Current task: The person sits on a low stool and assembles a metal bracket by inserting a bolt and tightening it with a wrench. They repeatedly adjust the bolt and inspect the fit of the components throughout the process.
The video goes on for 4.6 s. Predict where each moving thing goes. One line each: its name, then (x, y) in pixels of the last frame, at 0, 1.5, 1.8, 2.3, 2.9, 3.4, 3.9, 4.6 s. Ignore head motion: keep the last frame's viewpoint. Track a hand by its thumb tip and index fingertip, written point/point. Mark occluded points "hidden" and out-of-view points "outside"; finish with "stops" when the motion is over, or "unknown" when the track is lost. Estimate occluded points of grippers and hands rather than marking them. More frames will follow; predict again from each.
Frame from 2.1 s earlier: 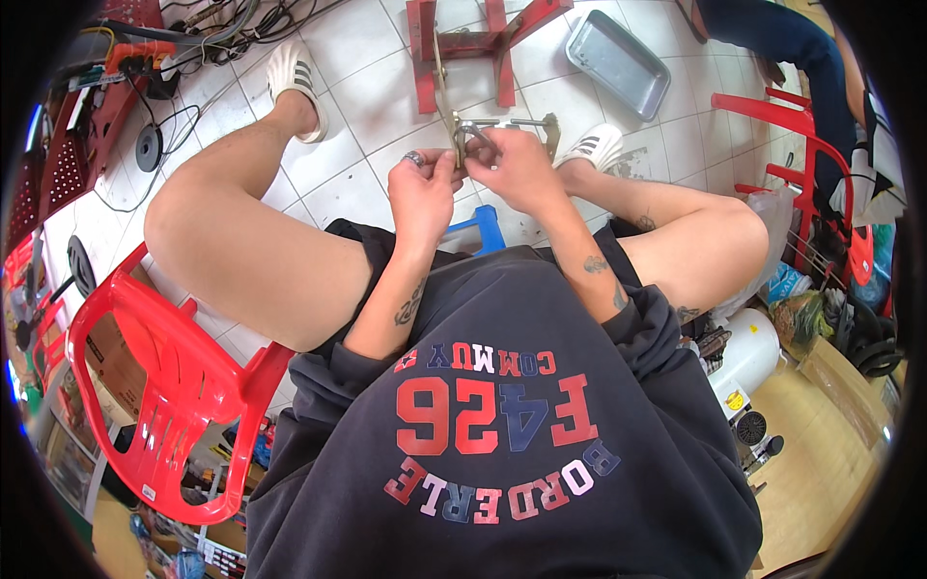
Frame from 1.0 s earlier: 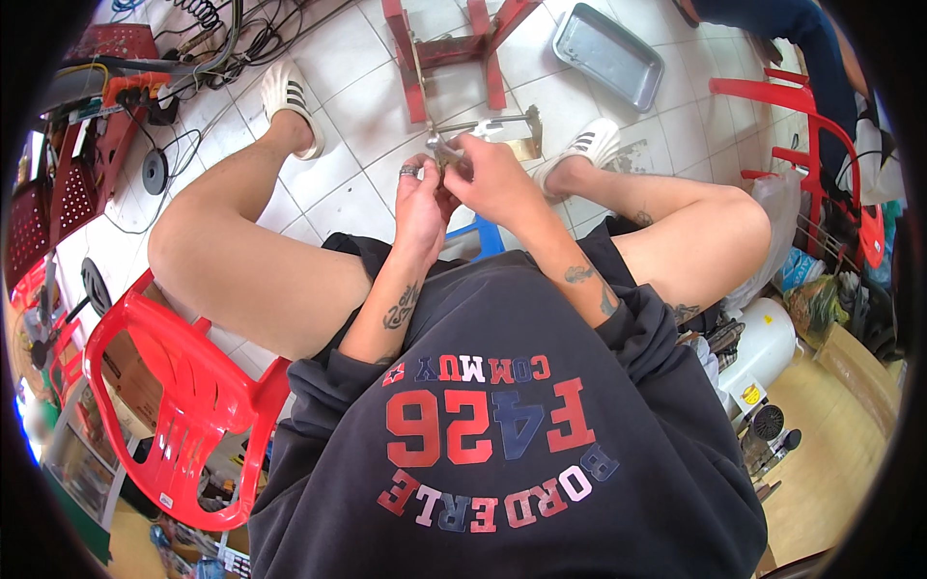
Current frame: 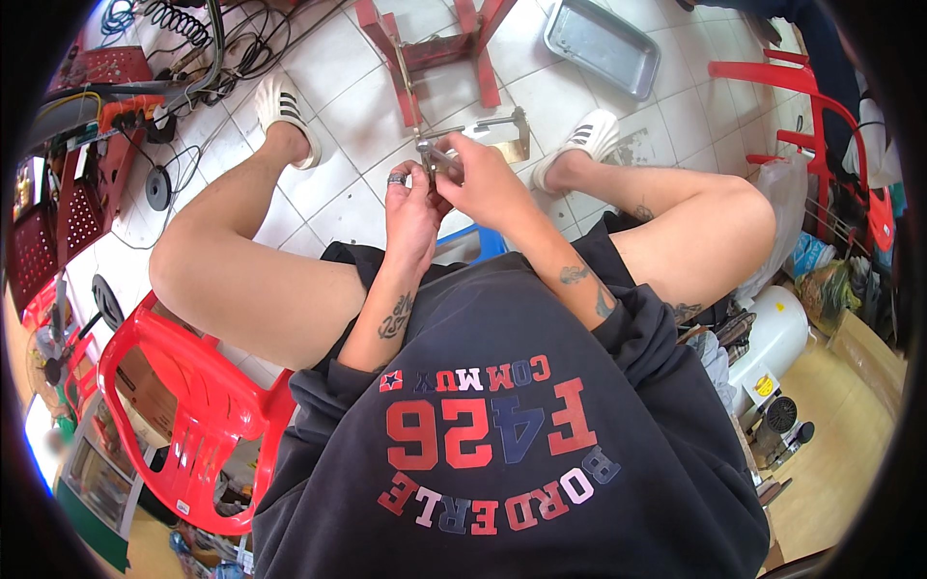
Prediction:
brass-colored metal bracket with knob bolt: (482, 136) (471, 142) (470, 142) (471, 143) (465, 145) (470, 139) (468, 141) (481, 149)
silver combination wrench: (439, 155) (445, 167) (453, 164) (449, 164) (464, 151) (464, 155) (460, 158) (465, 168)
right hand: (437, 174)/(443, 161) (439, 179)/(437, 162) (441, 176)/(440, 161) (442, 177)/(444, 165) (441, 173)/(442, 159) (440, 171)/(440, 159) (441, 175)/(440, 161) (451, 178)/(460, 170)

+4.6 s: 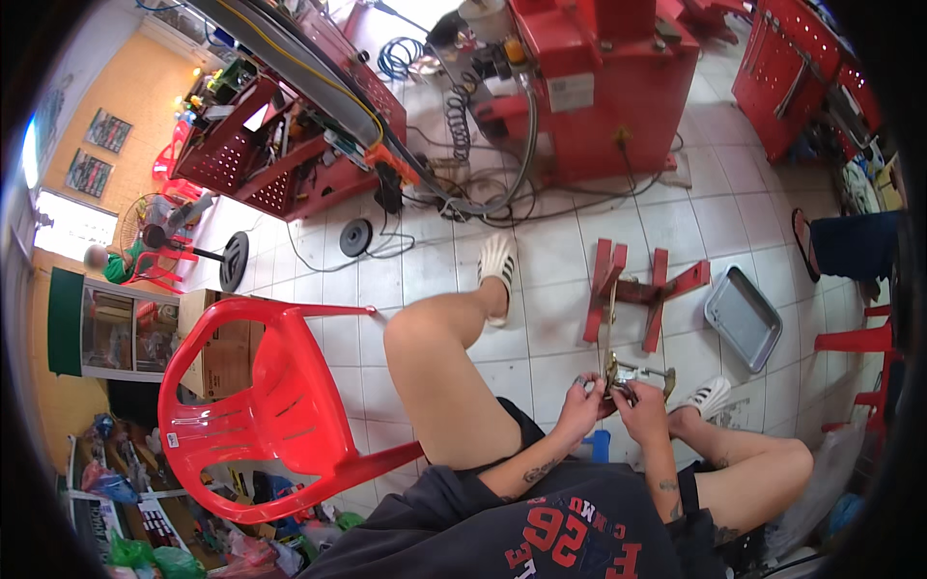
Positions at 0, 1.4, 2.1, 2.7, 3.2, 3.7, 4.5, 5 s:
brass-colored metal bracket with knob bolt: (639, 379) (642, 367) (640, 368) (635, 374) (637, 376) (637, 375) (676, 385) (688, 407)
silver combination wrench: (624, 388) (632, 367) (623, 372) (692, 372) (681, 375) (689, 370) (742, 391) (729, 427)
right hand: (613, 391)/(620, 388) (610, 380)/(613, 378) (613, 384)/(618, 379) (687, 361)/(678, 366) (697, 354)/(686, 354) (697, 357)/(687, 356) (741, 384)/(734, 379) (709, 411)/(720, 407)

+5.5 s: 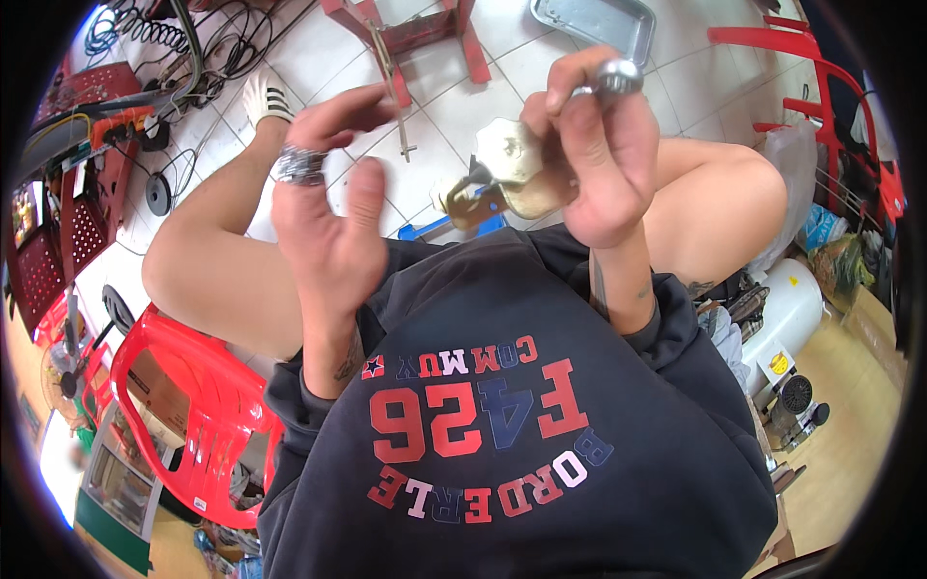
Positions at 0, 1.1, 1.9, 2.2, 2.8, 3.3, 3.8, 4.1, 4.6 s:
brass-colored metal bracket with knob bolt: (503, 181) (525, 226) (525, 215) (525, 214) (518, 208) (510, 200) (515, 183) (509, 180) (324, 170)
silver combination wrench: (591, 90) (548, 84) (552, 84) (550, 83) (550, 86) (549, 84) (567, 66) (554, 73) (587, 98)
left hand: (384, 143)/(375, 96) (476, 103)/(465, 76) (508, 183)/(451, 96) (509, 174)/(452, 87) (503, 162)/(432, 83) (482, 148)/(427, 79) (475, 162)/(492, 147) (508, 199)/(501, 156) (326, 161)/(368, 145)
right hand: (568, 95)/(546, 99) (539, 60)/(510, 83) (546, 57)/(513, 68) (542, 58)/(520, 80) (542, 58)/(519, 79) (543, 55)/(517, 73) (564, 55)/(543, 63) (548, 45)/(524, 57) (594, 57)/(583, 64)

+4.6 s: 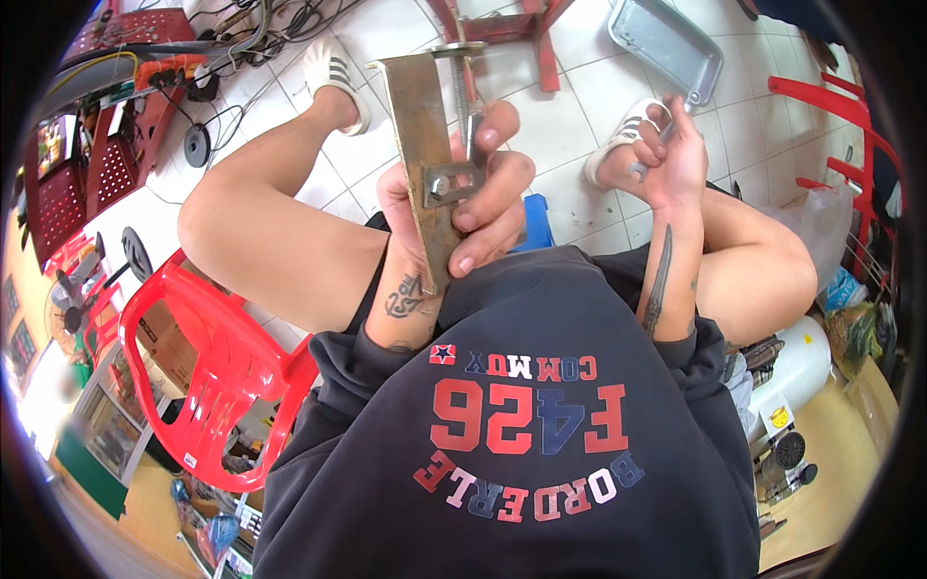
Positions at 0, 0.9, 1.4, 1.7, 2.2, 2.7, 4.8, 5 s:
brass-colored metal bracket with knob bolt: (430, 162) (472, 97) (463, 94) outside outside outside (522, 19) (511, 15)
silver combination wrench: (663, 135) (634, 37) (695, 23) (768, 17) outside outside (590, 39) (595, 45)
left hand: (433, 152)/(483, 147) (494, 87)/(515, 90) (470, 98)/(475, 60) outside outside outside (559, 42)/outside (551, 50)/outside
right hand: (677, 97)/(665, 101) (642, 45)/(645, 52) (689, 30)/(691, 26) (749, 1)/outside outside outside (604, 55)/(622, 53) (617, 76)/(637, 53)

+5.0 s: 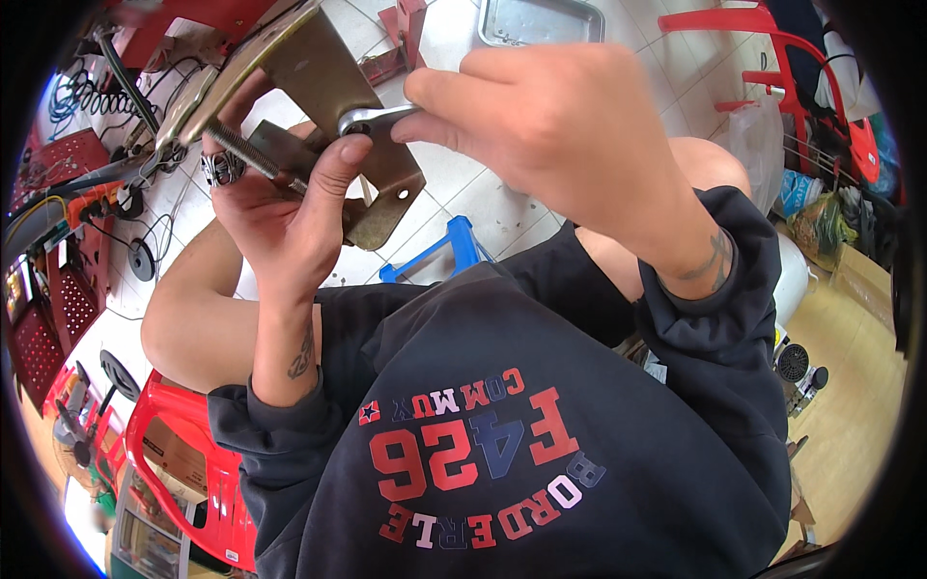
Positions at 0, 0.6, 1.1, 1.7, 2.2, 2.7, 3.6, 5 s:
brass-colored metal bracket with knob bolt: (316, 123) (298, 154) (371, 139) (330, 123) (314, 109) (309, 114) (376, 138) (349, 145)
silver combination wrench: (401, 113) (423, 122) (438, 57) (450, 60) (424, 40) (418, 59) (451, 27) (440, 61)
left hand: (362, 140)/(271, 75) (349, 150)/(338, 102) (394, 126)/(389, 117) (312, 120)/(325, 91) (279, 126)/(288, 92) (303, 104)/(292, 83) (368, 152)/(367, 87) (375, 132)/(346, 101)
right hand: (434, 132)/(445, 100) (453, 133)/(472, 95) (464, 1)/outside outside (505, 2)/outside (475, 38)/(499, 17) outside outside

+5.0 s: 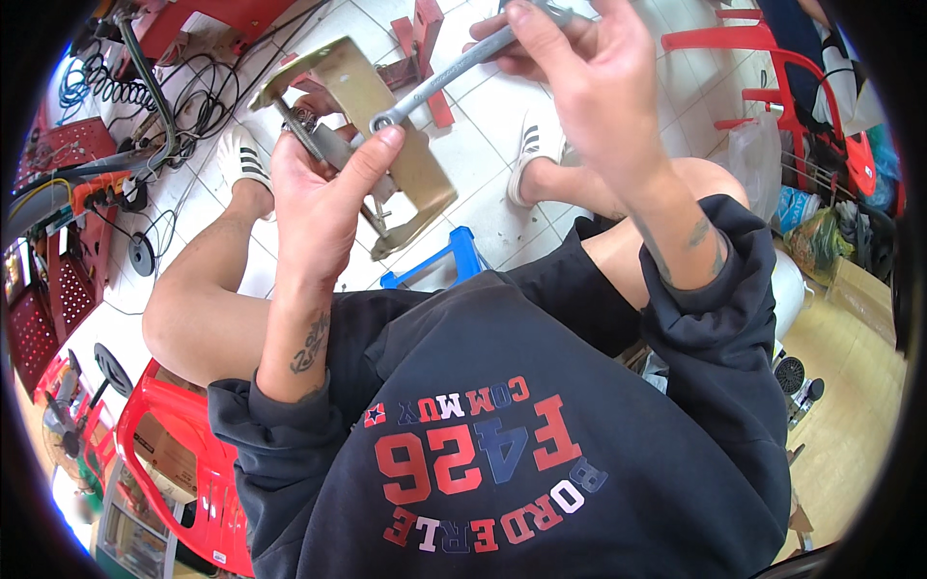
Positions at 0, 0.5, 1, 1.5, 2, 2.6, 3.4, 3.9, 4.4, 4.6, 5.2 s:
brass-colored metal bracket with knob bolt: (369, 142) (426, 187) (374, 140) (332, 124) (423, 198) (401, 190) (423, 195) (422, 180) (420, 185) (414, 168) (418, 151)
silver combination wrench: (461, 67) (478, 97) (463, 65) (442, 77) (491, 126) (477, 123) (486, 116) (486, 106) (470, 112) (502, 100) (456, 137)
left hand: (397, 130)/(368, 101) (463, 220)/(430, 129) (398, 142)/(378, 96) (356, 123)/(320, 78) (430, 217)/(420, 139) (399, 210)/(388, 122) (421, 207)/(409, 111) (417, 191)/(398, 130) (420, 198)/(405, 113) (414, 176)/(398, 98) (407, 180)/(361, 81)
right hand: (520, 4)/outside (492, 9)/outside (535, 6)/outside (498, 65)/(504, 61) (522, 52)/(508, 49) (511, 33)/(498, 31) (505, 44)/(490, 58) (511, 34)/(485, 64) (478, 54)/(467, 102) (519, 21)/(496, 59) (447, 149)/(465, 121)

